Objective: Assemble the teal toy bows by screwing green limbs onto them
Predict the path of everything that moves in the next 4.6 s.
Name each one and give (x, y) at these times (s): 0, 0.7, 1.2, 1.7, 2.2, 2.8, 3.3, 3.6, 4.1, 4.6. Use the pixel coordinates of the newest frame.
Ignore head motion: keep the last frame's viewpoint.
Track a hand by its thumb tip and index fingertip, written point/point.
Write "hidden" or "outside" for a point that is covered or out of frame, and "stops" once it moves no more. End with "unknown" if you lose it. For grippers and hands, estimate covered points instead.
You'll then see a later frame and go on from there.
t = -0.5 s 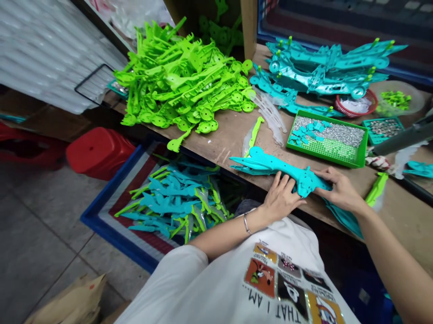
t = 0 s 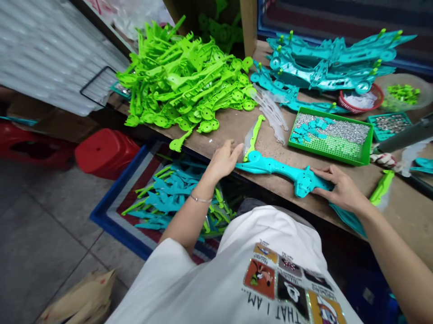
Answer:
teal toy bow with green limbs: (304, 181) (302, 183) (302, 180) (300, 179) (296, 175) (296, 176) (296, 174) (299, 176) (308, 178) (313, 180)
left hand: (244, 147)/(240, 142) (308, 185)/(312, 171) (313, 188)/(315, 176) (368, 203)/(344, 200) (367, 199)/(336, 196) (358, 214)/(344, 208) (362, 211)/(347, 206) (349, 213)/(338, 211) (240, 152)/(234, 159) (260, 154)/(253, 152)
right hand: (313, 188)/(310, 168) (304, 205)/(300, 201) (306, 187)/(303, 184) (309, 192)/(303, 182) (374, 214)/(360, 212) (366, 216)/(353, 214) (364, 229)/(355, 229) (368, 230)/(358, 229) (373, 209)/(378, 205) (276, 156)/(283, 164)

